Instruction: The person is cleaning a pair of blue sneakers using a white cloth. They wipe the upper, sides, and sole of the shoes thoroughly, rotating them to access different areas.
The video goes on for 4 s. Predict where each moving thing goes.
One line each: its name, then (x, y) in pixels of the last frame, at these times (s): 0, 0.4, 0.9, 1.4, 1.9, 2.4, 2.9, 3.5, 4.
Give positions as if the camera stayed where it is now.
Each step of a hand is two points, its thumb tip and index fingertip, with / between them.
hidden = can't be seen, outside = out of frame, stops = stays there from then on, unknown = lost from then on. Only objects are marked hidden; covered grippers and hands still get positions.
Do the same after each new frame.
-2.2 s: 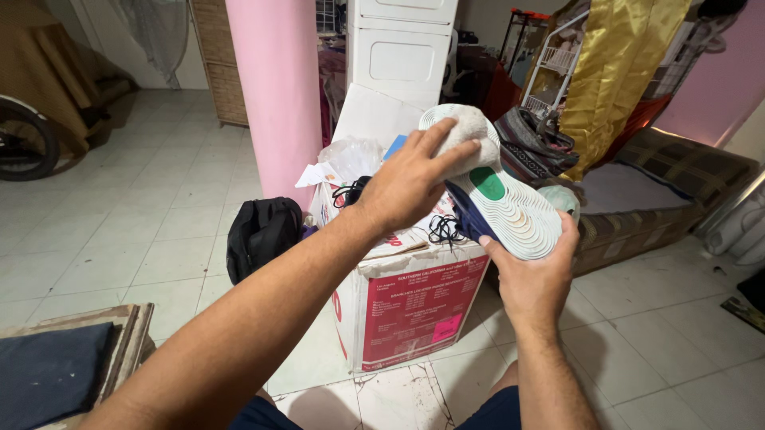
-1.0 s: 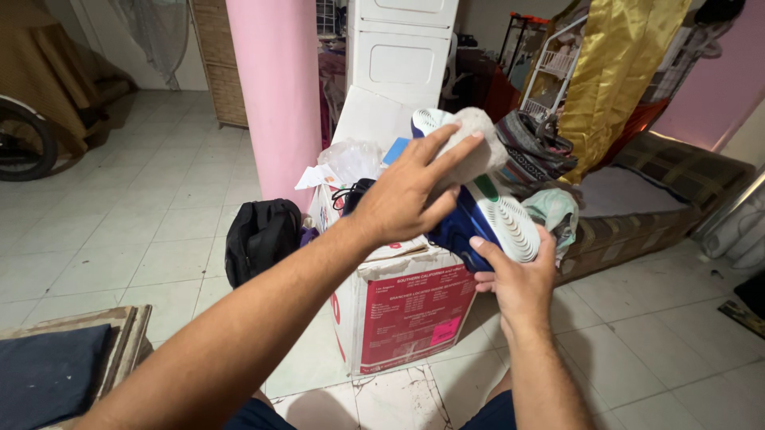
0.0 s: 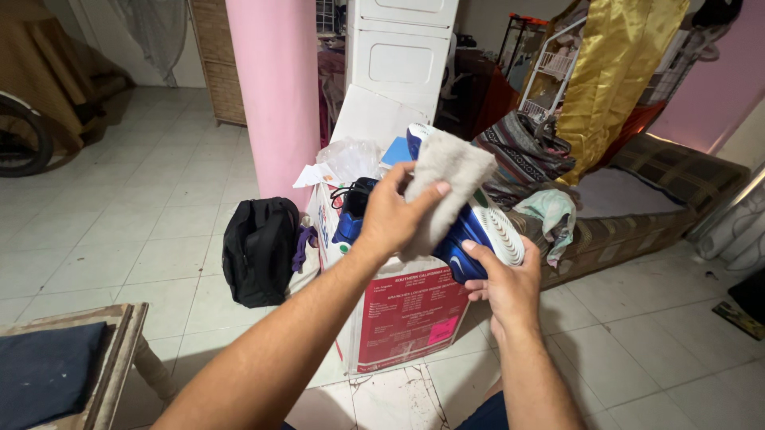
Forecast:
white cleaning cloth: (447, 185) (430, 192) (442, 189) (450, 179) (421, 157) (454, 175) (440, 168) (449, 181) (463, 199)
left hand: (445, 189)/(429, 169) (425, 193)/(421, 175) (441, 206)/(427, 171) (450, 202)/(441, 167) (422, 180)/(405, 148) (451, 208)/(440, 170) (443, 197)/(429, 158) (447, 209)/(440, 174) (461, 230)/(453, 193)
right hand: (470, 245)/(505, 237) (464, 235)/(513, 218) (458, 221)/(517, 205) (463, 217)/(521, 202) (467, 220)/(525, 203) (486, 218)/(526, 214) (510, 215)/(533, 219) (517, 216)/(534, 221) (516, 218)/(537, 225)

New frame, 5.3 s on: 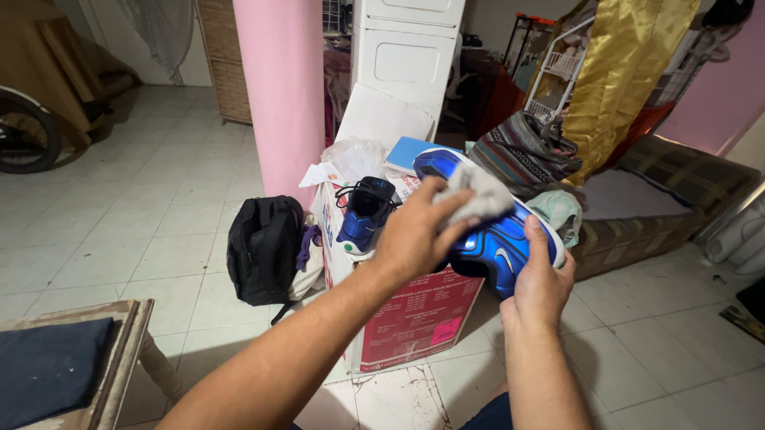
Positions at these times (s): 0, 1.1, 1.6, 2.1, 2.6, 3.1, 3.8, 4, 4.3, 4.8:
blue sneaker: (490, 225) (499, 218) (504, 213) (501, 220) (498, 222) (497, 220) (508, 212) (503, 213) (496, 210) (492, 221)
white cleaning cloth: (478, 195) (460, 217) (476, 213) (474, 208) (474, 198) (494, 212) (446, 210) (467, 187) (498, 219) (466, 171)
left hand: (471, 225)/(469, 195) (446, 253)/(461, 220) (466, 255)/(486, 216) (469, 235)/(464, 201) (459, 222)/(466, 202) (470, 238)/(484, 218) (436, 233)/(440, 207) (460, 212)/(460, 177) (477, 254)/(493, 223) (453, 205)/(459, 170)
right hand: (536, 221)/(543, 227) (551, 222)/(555, 225) (547, 220)/(567, 228) (538, 223)/(565, 230) (536, 225)/(562, 232) (539, 222)/(564, 230) (575, 234)/(553, 223) (563, 231)/(545, 220) (552, 229)/(547, 220) (547, 234)/(544, 225)

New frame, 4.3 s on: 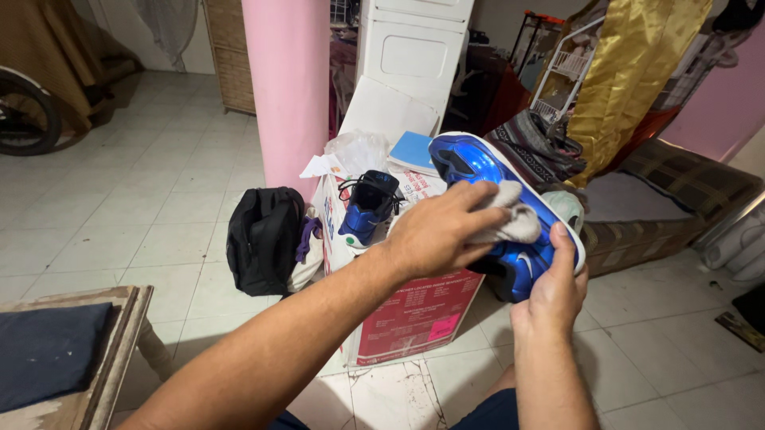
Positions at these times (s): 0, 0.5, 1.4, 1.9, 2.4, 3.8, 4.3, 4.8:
blue sneaker: (504, 205) (500, 217) (501, 224) (494, 242) (456, 232) (439, 237) (453, 231) (447, 230)
white cleaning cloth: (508, 215) (476, 165) (481, 192) (469, 239) (427, 215) (418, 217) stops
left hand: (485, 250)/(502, 219) (461, 199)/(469, 163) (463, 220)/(473, 187) (455, 271)/(460, 240) (424, 231)/(419, 209) (420, 230)/(411, 212) (430, 244)/(414, 216) (424, 237)/(407, 218)
right hand: (562, 227)/(556, 217) (558, 231)/(553, 222) (557, 238)/(550, 233) (544, 255)/(535, 249) (498, 252)/(487, 247) (439, 263)/(429, 263) (437, 257)/(433, 262) (441, 248)/(456, 228)

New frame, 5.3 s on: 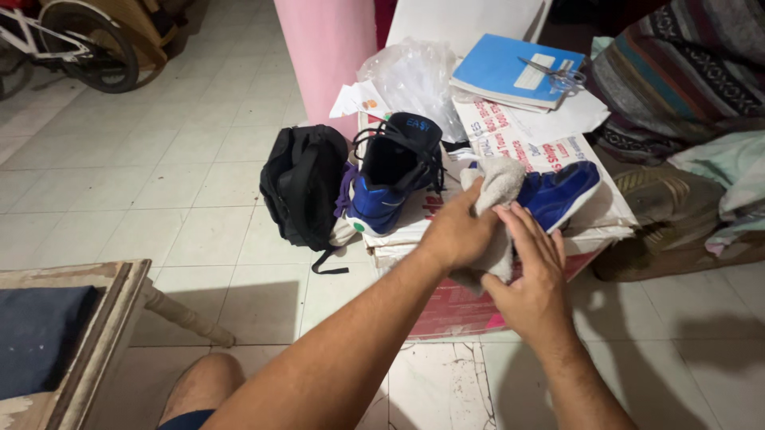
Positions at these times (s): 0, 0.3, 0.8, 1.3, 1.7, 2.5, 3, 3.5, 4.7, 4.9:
blue sneaker: (538, 201) (538, 201) (540, 196) (502, 219) (518, 206) (519, 199) (512, 201) (504, 208) (513, 200) (514, 199)
white cleaning cloth: (495, 203) (494, 206) (500, 214) (534, 208) (504, 233) (508, 229) (510, 230) (527, 221) (491, 246) (492, 246)
left hand: (494, 211)/(477, 178) (501, 217)/(469, 176) (511, 226)/(467, 181) (462, 228)/(461, 213) (461, 229)/(461, 219) (459, 223)/(467, 221) stops
right hand: (489, 272)/(503, 212) (514, 248)/(505, 210) (489, 271)/(512, 221) (542, 251)/(552, 210) (535, 270)/(505, 238) (545, 272)/(513, 234) (543, 269)/(513, 232) (557, 259)/(539, 220) (524, 275)/(494, 243) (525, 278)/(497, 245)

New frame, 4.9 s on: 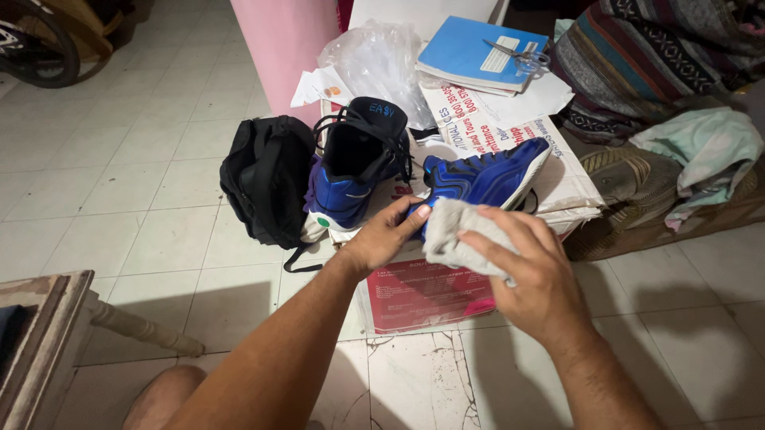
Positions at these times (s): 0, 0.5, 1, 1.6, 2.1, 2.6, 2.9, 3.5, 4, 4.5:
blue sneaker: (482, 185) (479, 185) (479, 186) (480, 185) (476, 193) (474, 191) (477, 185) (476, 184) (462, 202) (468, 196)
white cleaning cloth: (460, 235) (487, 213) (484, 212) (474, 222) (507, 201) (502, 200) (469, 225) (497, 205) (521, 204) (539, 194)
left hand: (427, 212)/(432, 210) (427, 212)/(434, 209) (427, 210)/(436, 208) (426, 212)/(433, 209) (426, 212)/(430, 203) (423, 210)/(429, 199) (423, 211)/(432, 205) (443, 191)/(432, 186) (427, 192)/(429, 181) (462, 199)/(433, 159)
right hand: (495, 267)/(465, 234) (515, 249)/(492, 210) (514, 244)/(487, 210) (510, 259)/(478, 220) (522, 242)/(518, 194) (518, 246)/(512, 196) (505, 265)/(470, 224) (518, 245)/(506, 206) (544, 236)/(540, 199) (552, 233)/(554, 190)

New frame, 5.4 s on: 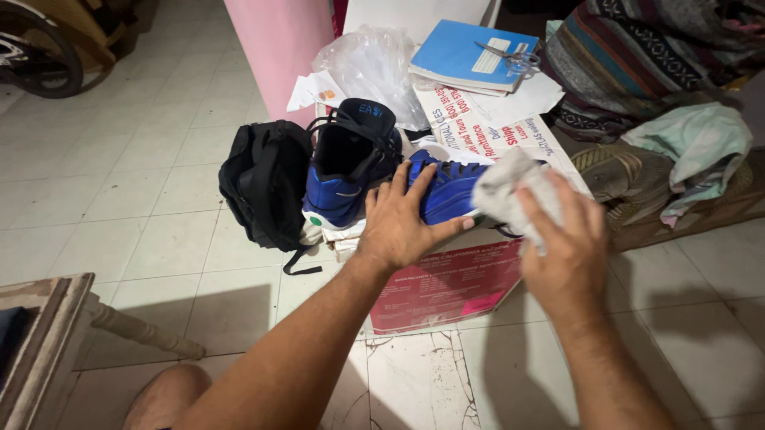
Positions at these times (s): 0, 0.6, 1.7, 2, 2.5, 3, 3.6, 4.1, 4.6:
white cleaning cloth: (513, 191) (542, 183) (505, 195) (525, 188) (499, 194) (508, 189) (540, 181) (516, 187) (543, 181)
right hand: (539, 237)/(522, 188) (558, 227)/(552, 177) (527, 236)/(507, 195) (547, 233)/(531, 182) (526, 236)/(503, 195) (536, 233)/(513, 188) (553, 224)/(545, 178) (543, 232)/(526, 184) (556, 224)/(550, 179)

